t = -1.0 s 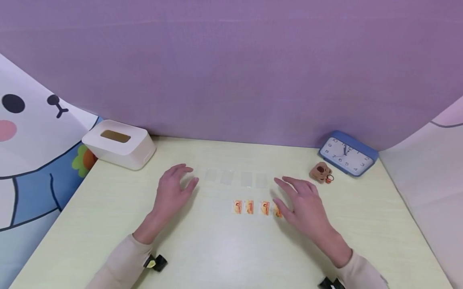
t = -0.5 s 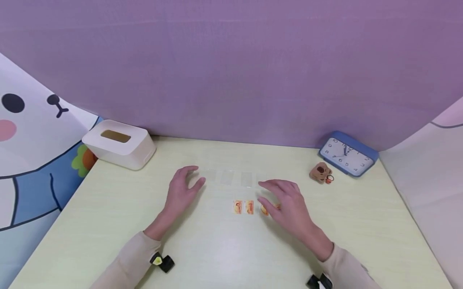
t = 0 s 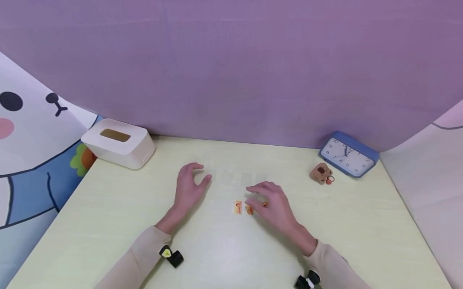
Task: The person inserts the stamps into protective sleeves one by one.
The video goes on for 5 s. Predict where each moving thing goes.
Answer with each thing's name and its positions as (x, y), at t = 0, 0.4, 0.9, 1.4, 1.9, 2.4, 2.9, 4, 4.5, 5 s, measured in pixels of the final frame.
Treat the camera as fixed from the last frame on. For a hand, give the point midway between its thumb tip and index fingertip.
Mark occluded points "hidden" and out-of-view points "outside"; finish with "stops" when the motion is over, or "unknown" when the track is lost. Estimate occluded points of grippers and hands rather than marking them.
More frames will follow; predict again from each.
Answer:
orange and white stamp: (237, 207) (237, 207) (237, 207) (236, 205) (236, 203) (238, 199) (239, 196) (244, 185) stops
clear plastic sleeve: (211, 174) (211, 174) (211, 174) (211, 174) (211, 174) (209, 174) (208, 171) (225, 184) (230, 189) (233, 191)
left hand: (204, 173) (205, 175) (206, 176) (206, 176) (206, 177) (206, 177) (210, 171) (227, 185) (230, 187) (231, 188)
right hand: (245, 196) (237, 203) (233, 207) (233, 207) (235, 199) (241, 196) (243, 194) (248, 185) stops

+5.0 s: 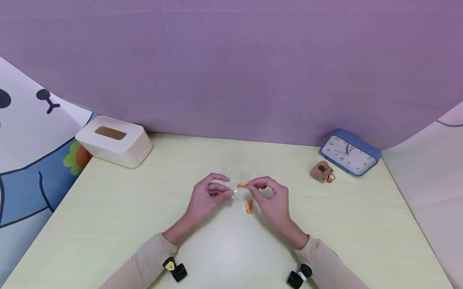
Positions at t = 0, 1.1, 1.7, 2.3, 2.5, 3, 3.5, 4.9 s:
orange and white stamp: (242, 185) (242, 191) (242, 193) (241, 196) (241, 194) (241, 193) (240, 192) (236, 192)
left hand: (230, 187) (230, 191) (232, 194) (233, 194) (234, 193) (237, 196) (236, 192) (235, 193)

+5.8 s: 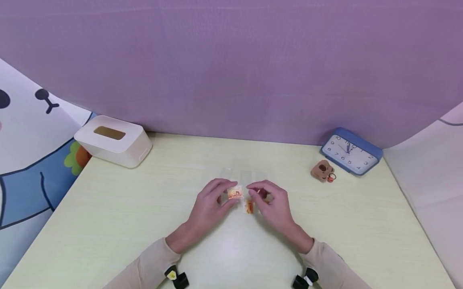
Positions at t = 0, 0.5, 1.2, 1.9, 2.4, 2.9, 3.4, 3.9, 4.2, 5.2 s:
orange and white stamp: (234, 193) (240, 196) (242, 200) (226, 190) (210, 176) stops
clear plastic sleeve: (235, 193) (240, 195) (242, 199) (226, 189) (211, 176) (208, 173) stops
left hand: (236, 194) (240, 198) (237, 197) (221, 189) (205, 177) (202, 173) (201, 170) stops
right hand: (247, 192) (245, 197) (243, 194) (250, 193) (252, 198) (250, 201) (248, 203) (246, 205) (245, 207) (245, 201)

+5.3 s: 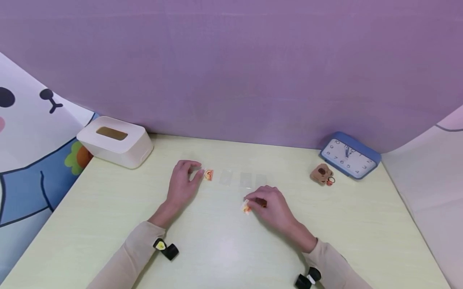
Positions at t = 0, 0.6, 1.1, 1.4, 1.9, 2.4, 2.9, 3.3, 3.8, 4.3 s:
orange and white stamp: (247, 206) (247, 201) (250, 197) (251, 197) (252, 196) (253, 196) (253, 195) (253, 196) (251, 194) (248, 192)
clear plastic sleeve: (226, 177) (226, 177) (226, 177) (226, 177) (226, 178) (227, 181) (226, 185) (225, 189) (230, 193) (229, 194)
left hand: (201, 169) (208, 174) (221, 176) (223, 179) (224, 180) (226, 181) (226, 186) (228, 190) (232, 195) (233, 196)
right hand: (245, 203) (250, 198) (254, 196) stops

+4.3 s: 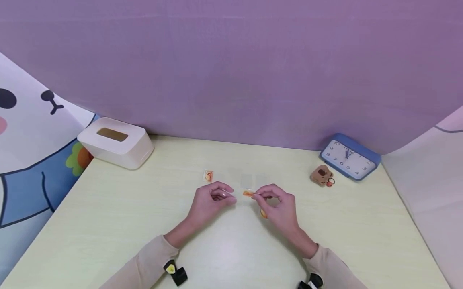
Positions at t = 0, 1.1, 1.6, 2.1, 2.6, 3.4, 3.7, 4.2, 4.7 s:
orange and white stamp: (248, 193) (246, 198) (245, 200) (245, 198) (245, 200) (243, 196) (242, 197) (240, 198) (237, 199)

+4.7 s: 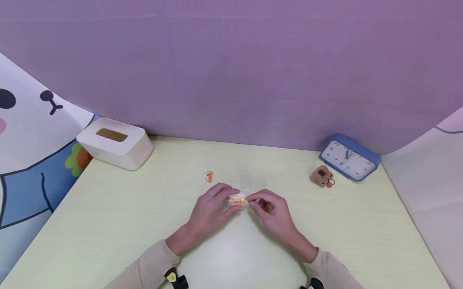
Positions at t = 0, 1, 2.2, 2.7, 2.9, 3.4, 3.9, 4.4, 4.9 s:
orange and white stamp: (237, 200) (236, 200) (242, 209) (230, 194) (229, 191) (226, 182) stops
clear plastic sleeve: (237, 199) (237, 200) (242, 208) (231, 193) (229, 190) (226, 182) stops
left hand: (239, 202) (240, 202) (236, 207) (225, 193) (223, 189) (220, 182) (221, 176) stops
right hand: (248, 203) (247, 202) (252, 200) (265, 200) (268, 200) stops

